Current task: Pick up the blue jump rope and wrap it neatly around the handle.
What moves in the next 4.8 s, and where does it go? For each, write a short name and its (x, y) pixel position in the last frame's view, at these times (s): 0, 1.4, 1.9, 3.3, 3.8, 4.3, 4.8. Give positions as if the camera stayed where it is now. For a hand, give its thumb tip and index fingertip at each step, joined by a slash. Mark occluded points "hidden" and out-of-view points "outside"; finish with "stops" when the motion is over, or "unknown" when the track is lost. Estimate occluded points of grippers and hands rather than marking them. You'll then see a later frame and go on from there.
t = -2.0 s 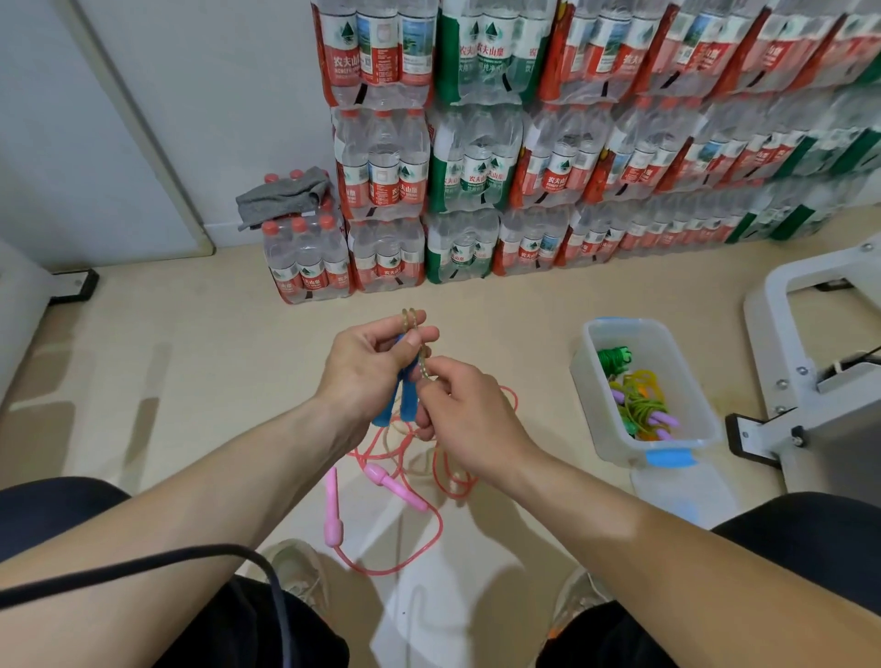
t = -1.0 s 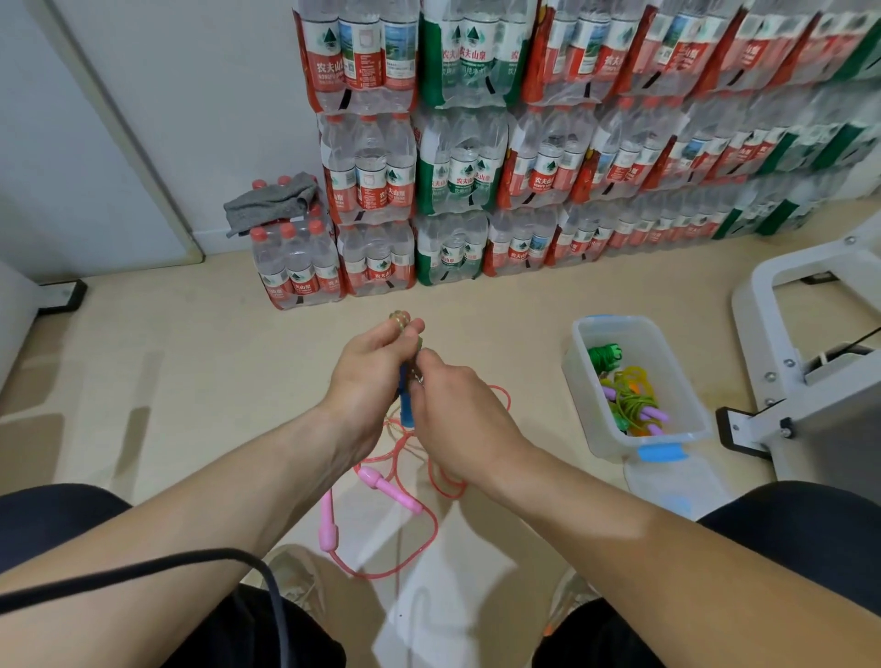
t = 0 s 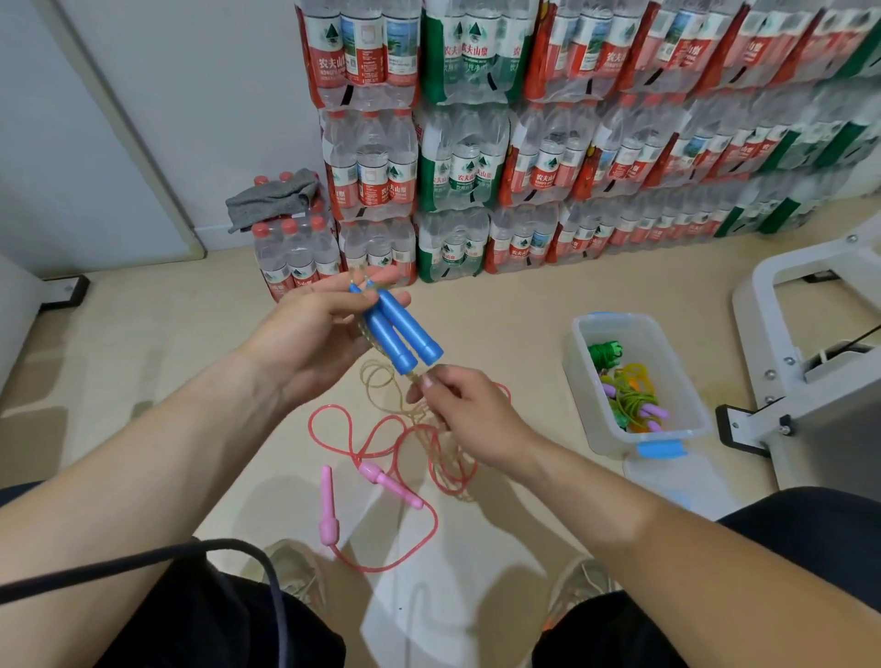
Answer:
blue-handled jump rope: (392, 331) (417, 401) (421, 410) (422, 416) (416, 410) (428, 400) (413, 394)
left hand: (378, 301)/(396, 278) (434, 344)/(438, 364) (420, 344)/(425, 354) (438, 373)/(445, 378) (428, 369)/(438, 364) (434, 359)/(442, 367) (418, 349)/(434, 350)
right hand: (420, 379)/(408, 404) (443, 352)/(444, 366) (434, 359)/(427, 373) (443, 356)/(446, 368) (446, 358)/(452, 370) (443, 351)/(448, 342) (427, 358)/(433, 355)

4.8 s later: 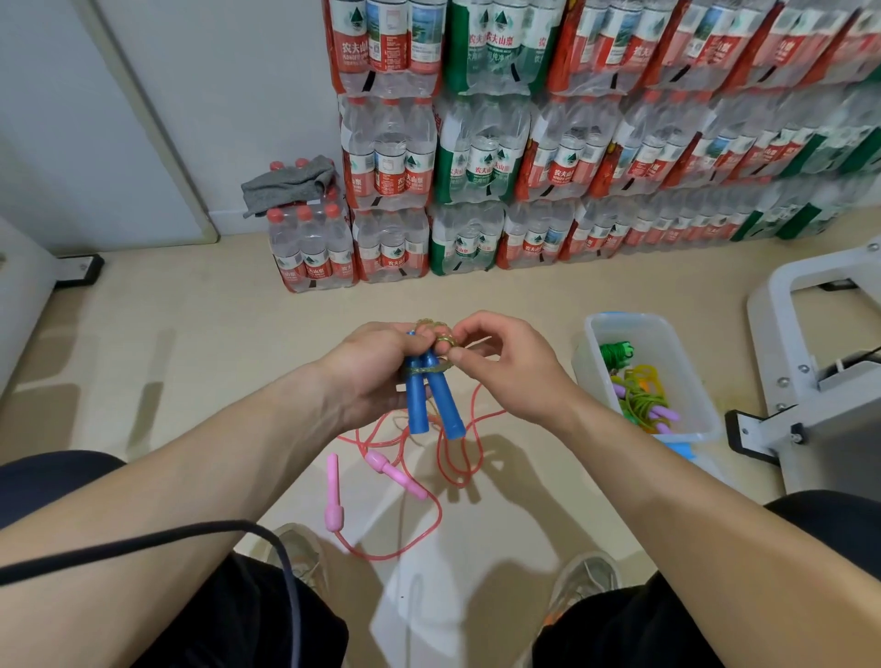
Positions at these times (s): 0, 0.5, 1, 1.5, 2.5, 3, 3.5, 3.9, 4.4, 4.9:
blue-handled jump rope: (428, 384) (429, 388) (437, 390) (427, 384) (420, 396) (418, 392) (411, 387) (412, 394) (412, 395) (405, 393)
left hand: (434, 339)/(451, 340) (429, 339)/(438, 322) (450, 369)/(451, 357) (442, 364)/(452, 354) (434, 365)/(449, 351) (430, 358)/(442, 347) (424, 353)/(440, 342) (428, 359)/(442, 346) (433, 358)/(446, 348) (422, 358)/(436, 345)
right hand: (444, 348)/(450, 345) (460, 344)/(458, 348) (468, 339)/(465, 341) (474, 332)/(468, 330) (468, 367)/(472, 317) (452, 366)/(453, 375) (534, 289)/(519, 320) (472, 335)/(465, 364) (453, 363)/(456, 384) (496, 359)/(484, 385)

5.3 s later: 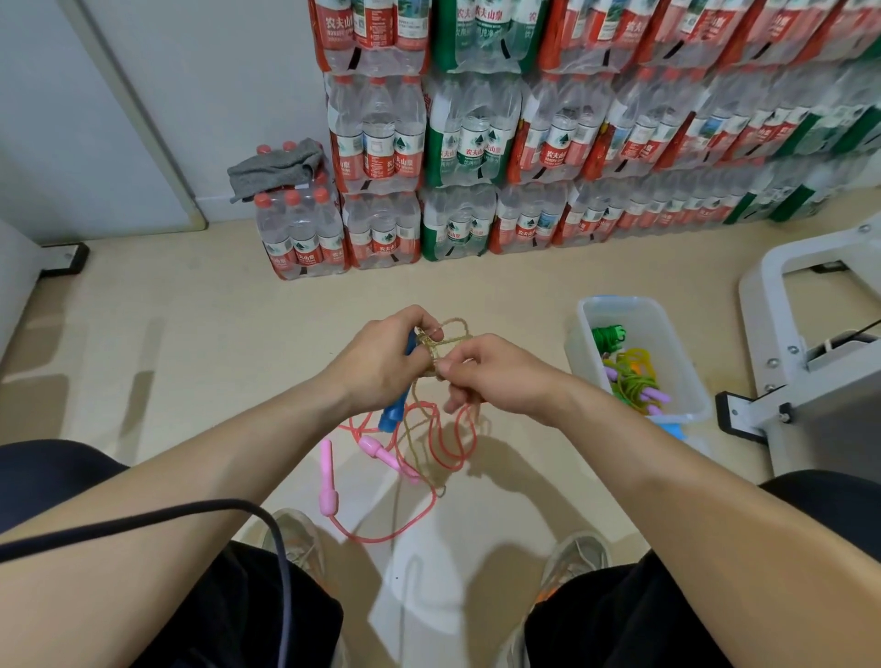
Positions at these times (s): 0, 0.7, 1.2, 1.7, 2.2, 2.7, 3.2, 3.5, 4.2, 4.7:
blue-handled jump rope: (403, 386) (399, 379) (398, 373) (408, 367) (380, 370) (408, 366) (375, 369) (400, 365) (424, 355) (430, 349)
left hand: (426, 347)/(437, 333) (415, 345)/(430, 333) (412, 336)/(428, 325) (425, 341)/(439, 330) (392, 331)/(407, 322) (428, 340)/(438, 327) (382, 325)/(394, 315) (415, 320)/(428, 310) (426, 310)/(429, 284) (434, 304)/(448, 293)
right hand: (434, 364)/(440, 382) (479, 334)/(460, 371) (486, 295)/(493, 321) (446, 343)/(449, 390) (514, 287)/(526, 310) (440, 343)/(447, 391) (506, 296)/(515, 319) (499, 355)/(506, 338) (415, 364)/(411, 369) (423, 353)/(425, 369)

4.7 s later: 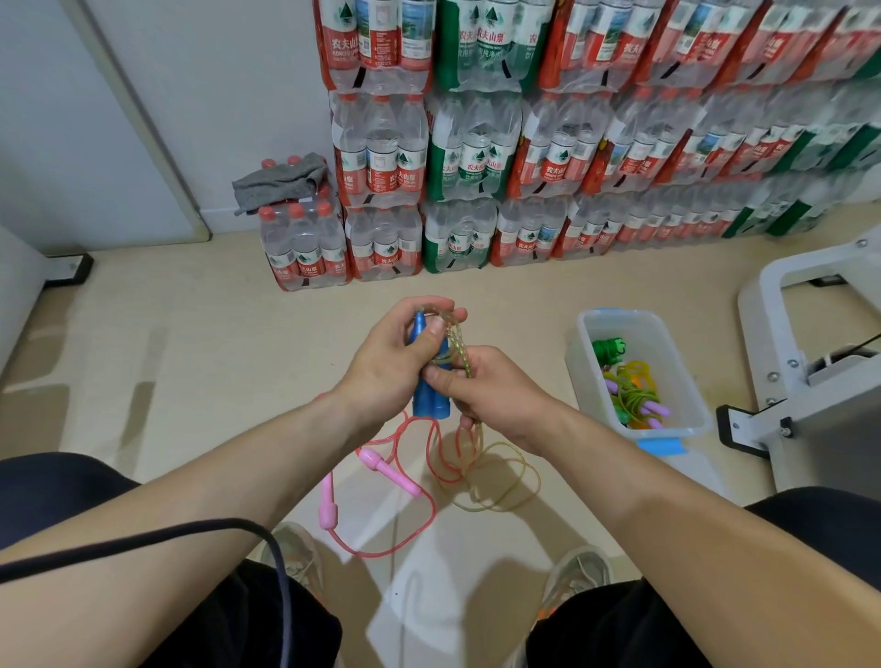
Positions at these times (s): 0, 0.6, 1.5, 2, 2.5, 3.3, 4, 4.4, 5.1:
blue-handled jump rope: (432, 364) (437, 366) (437, 393) (432, 399) (440, 405) (438, 407) (427, 393) (437, 408) (430, 337)
left hand: (436, 319)/(450, 308) (454, 338)/(423, 334) (444, 375)/(434, 373) (432, 381)/(421, 381) (428, 385)/(419, 382) (428, 391)/(417, 390) (421, 378)/(410, 379) (432, 389)/(422, 387) (398, 332)/(399, 331)
right hand: (425, 367)/(427, 383) (430, 375)/(426, 379) (421, 400)/(437, 412) (452, 382)/(460, 389) (463, 386)/(450, 401) (443, 385)/(450, 400) (431, 383)/(453, 386) (434, 405)/(457, 392) (437, 372)/(430, 399)

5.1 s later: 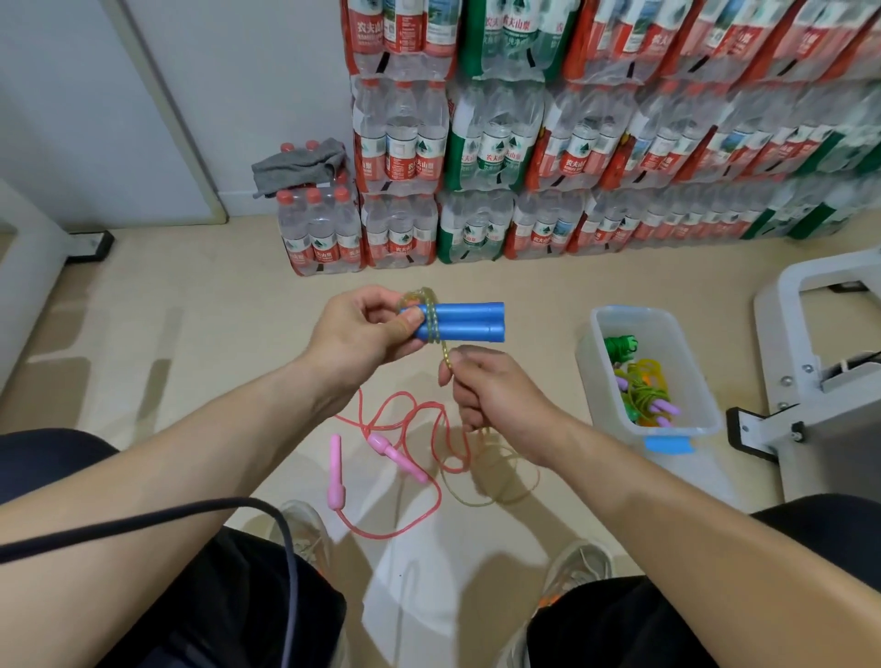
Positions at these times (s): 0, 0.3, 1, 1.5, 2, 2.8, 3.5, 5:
blue-handled jump rope: (447, 322) (437, 327) (477, 351) (431, 302) (453, 350) (424, 291) (466, 349) (456, 341)
left hand: (415, 316)/(416, 315) (414, 311)/(410, 311) (445, 338)/(449, 334) (400, 295)/(396, 294) (435, 332)/(434, 329) (388, 289)/(386, 290) (438, 327)/(438, 324) (417, 325)/(415, 324)
right hand: (452, 358)/(445, 383) (441, 354)/(459, 388) (482, 328)/(484, 333) (445, 346)/(422, 352) (470, 333)/(469, 338) (452, 350)/(446, 389) (486, 326)/(490, 335) (487, 317)/(489, 318)

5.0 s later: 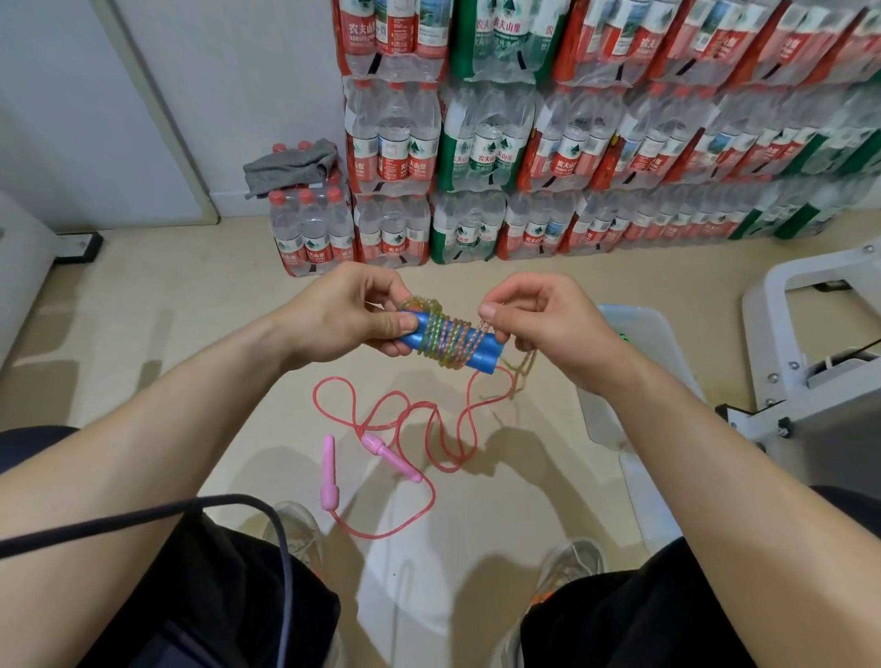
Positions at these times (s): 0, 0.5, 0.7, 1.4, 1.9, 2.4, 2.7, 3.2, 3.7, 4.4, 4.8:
blue-handled jump rope: (449, 339) (453, 321) (441, 298) (456, 381) (451, 316) (435, 323) (460, 359) (444, 309) (440, 313) (437, 349) (434, 354)
left hand: (410, 324)/(408, 323) (417, 318)/(414, 319) (403, 301)/(403, 307) (434, 358)/(431, 353) (411, 309)/(410, 312) (402, 304)/(396, 309) (428, 338)/(424, 338) (404, 303)/(402, 307) (402, 295)/(396, 299) (458, 349)/(442, 333) (466, 375)/(442, 357)
right hand: (480, 315)/(482, 316) (475, 295)/(475, 324) (463, 327)/(456, 366) (458, 366)/(463, 361) (481, 331)/(475, 353) (465, 346)/(479, 367) (483, 334)/(494, 334) (476, 333)/(471, 347) (495, 332)/(484, 333) (461, 361)/(470, 366) (459, 367)/(466, 373)

